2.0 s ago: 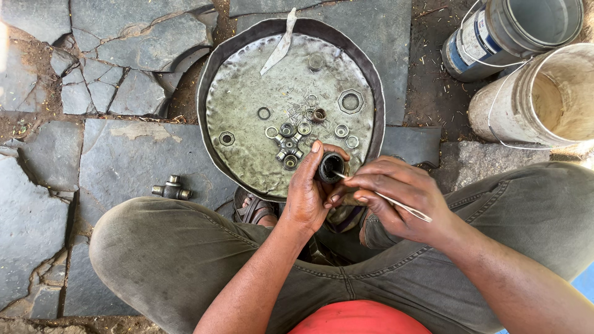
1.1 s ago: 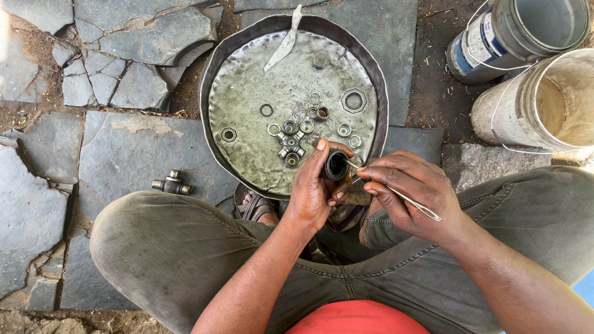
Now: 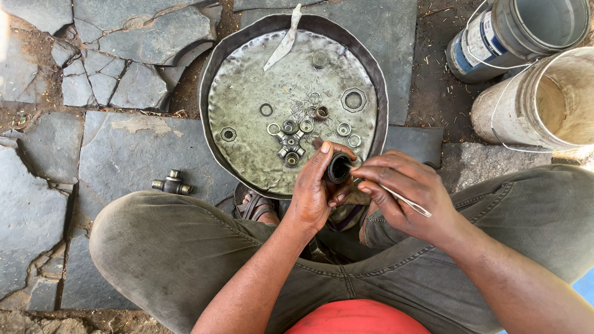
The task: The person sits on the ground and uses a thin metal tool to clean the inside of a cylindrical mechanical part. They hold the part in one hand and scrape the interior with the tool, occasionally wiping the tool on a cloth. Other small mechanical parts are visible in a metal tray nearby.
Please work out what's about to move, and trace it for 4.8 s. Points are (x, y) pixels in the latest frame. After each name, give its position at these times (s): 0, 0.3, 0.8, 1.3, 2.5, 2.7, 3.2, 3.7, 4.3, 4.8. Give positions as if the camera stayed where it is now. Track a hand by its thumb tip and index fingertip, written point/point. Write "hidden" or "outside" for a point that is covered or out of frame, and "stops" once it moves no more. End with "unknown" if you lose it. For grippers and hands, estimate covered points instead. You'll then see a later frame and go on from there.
long thin metal needle tool: (390, 191) (381, 199) (383, 198) (389, 195) (389, 190) (383, 196) (402, 184) (401, 182) (397, 174) (395, 186)
right hand: (361, 191)/(354, 172) (356, 200)/(348, 181) (356, 201)/(347, 180) (363, 193)/(358, 177) (362, 191)/(354, 174) (359, 195)/(350, 177) (374, 184)/(369, 168) (372, 180)/(368, 166) (371, 174)/(362, 165) (365, 185)/(359, 171)

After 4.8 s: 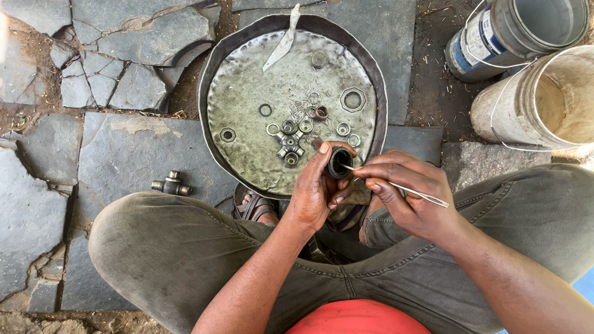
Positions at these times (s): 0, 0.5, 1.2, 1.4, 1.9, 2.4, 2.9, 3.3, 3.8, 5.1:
long thin metal needle tool: (395, 186) (379, 202) (384, 200) (387, 202) (393, 190) (392, 188) (393, 189) (392, 182) (388, 190) (404, 181)
right hand: (365, 185)/(359, 170) (357, 206)/(348, 184) (359, 203)/(348, 182) (363, 201)/(355, 183) (367, 188)/(362, 172) (365, 188)/(360, 170) (366, 188)/(361, 172) (365, 183)/(358, 168) (361, 191)/(354, 173) (376, 178)/(371, 165)

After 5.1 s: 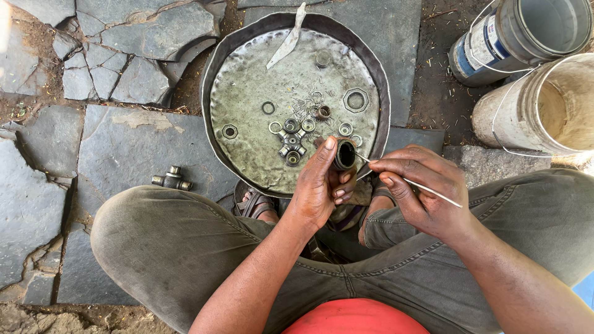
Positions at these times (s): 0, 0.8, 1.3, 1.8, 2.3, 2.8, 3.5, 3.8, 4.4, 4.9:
dark cylindrical metal part: (344, 156) (350, 161) (341, 160) (341, 162) (343, 162) (346, 162) (342, 162) (344, 167) stops
long thin metal needle tool: (408, 181) (403, 180) (395, 184) (392, 194) (387, 200) (413, 187) (400, 187) (403, 190) stops
left hand: (327, 139)/(349, 152) (336, 143)/(353, 153) (324, 141)/(351, 151) (322, 140)/(353, 154) (327, 146)/(353, 142) (335, 168)/(350, 143) (322, 138)/(350, 145) (323, 138)/(353, 152) stops
right hand: (380, 178)/(375, 164) (374, 176)/(369, 164) (369, 185)/(361, 170) (367, 192)/(360, 175) (365, 197)/(357, 179) (379, 184)/(378, 170) (372, 185)/(368, 168) (374, 186)/(370, 171) stops

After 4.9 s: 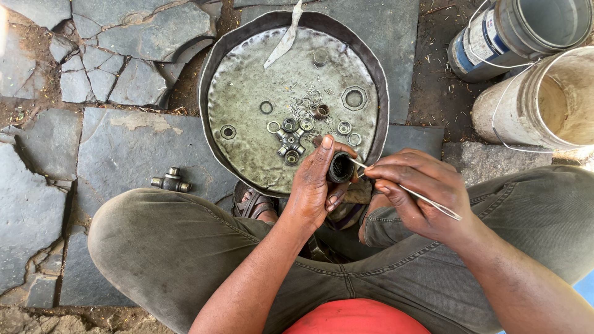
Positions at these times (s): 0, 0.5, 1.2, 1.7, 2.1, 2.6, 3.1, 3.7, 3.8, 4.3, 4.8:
long thin metal needle tool: (405, 189) (399, 188) (403, 189) (398, 188) (398, 188) (396, 187) (390, 189) (391, 204) (396, 206) (384, 202) (384, 200)
right hand: (374, 188)/(370, 172) (370, 187)/(366, 171) (374, 188)/(369, 172) (370, 187)/(367, 171) (371, 188)/(366, 172) (370, 187)/(364, 172) (363, 191)/(356, 173) (364, 203)/(357, 187) (366, 203)/(361, 188) (362, 202)/(350, 186) (365, 198)/(352, 180)

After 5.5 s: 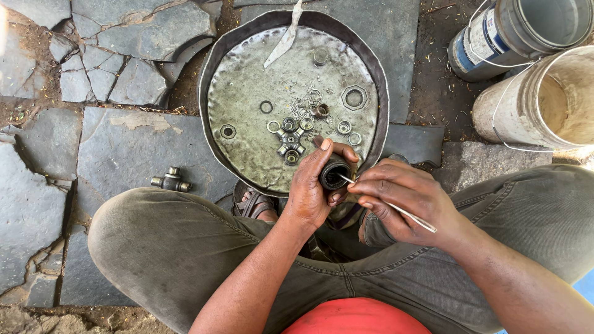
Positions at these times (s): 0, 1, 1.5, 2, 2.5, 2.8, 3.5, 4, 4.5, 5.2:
dark cylindrical metal part: (334, 175) (337, 161) (338, 161) (339, 162) (343, 163) (339, 163) (336, 163) (335, 167) (336, 153) (341, 159)
long thin metal needle tool: (388, 203) (398, 186) (399, 186) (398, 187) (394, 182) (388, 187) (384, 193) (381, 202) (405, 180) (403, 183)
left hand: (322, 140)/(349, 159) (317, 134)/(346, 154) (321, 135)/(348, 156) (324, 137)/(348, 156) (325, 138)/(351, 156) (319, 137)/(349, 157) (315, 137)/(348, 155) (314, 136)/(353, 157) (319, 137)/(339, 133) (330, 138)/(349, 148)
right hand: (364, 201)/(355, 186) (372, 186)/(366, 169) (372, 186)/(367, 171) (371, 186)/(364, 169) (366, 183)/(359, 167) (364, 188)/(355, 171) (362, 194)/(352, 177) (357, 203)/(348, 183) (376, 180)/(371, 165) (374, 181)/(367, 169)

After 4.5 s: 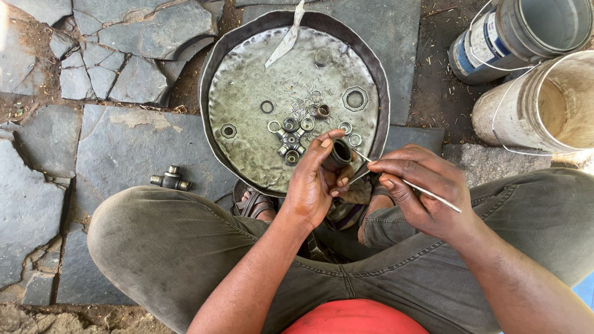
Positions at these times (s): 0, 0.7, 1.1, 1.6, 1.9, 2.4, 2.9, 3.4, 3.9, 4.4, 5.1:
dark cylindrical metal part: (338, 154) (343, 160) (347, 164) (343, 166) (340, 165) (335, 166) (338, 169) (338, 168) (341, 160) stops
long thin metal needle tool: (407, 182) (405, 185) (408, 182) (397, 182) (391, 193) (382, 216) (385, 197) (397, 205) (402, 190) (400, 189) (400, 178)
left hand: (322, 137)/(342, 134) (333, 139)/(352, 149) (341, 145)/(355, 151) (334, 146)/(352, 152) (327, 147)/(347, 149) (313, 140)/(344, 150) (322, 142)/(349, 155) (322, 143)/(349, 152) (325, 143)/(347, 142) (326, 143)/(348, 143) (330, 145)/(350, 148)
right hand: (378, 182)/(373, 166) (376, 183)/(369, 171) (380, 177)/(371, 170) (371, 179)/(362, 171) (363, 189)/(358, 172) (357, 214)/(350, 194) (360, 200)/(352, 176) (365, 205)/(360, 185) (374, 189)/(369, 173) (373, 186)/(367, 173) (373, 176)/(360, 168)

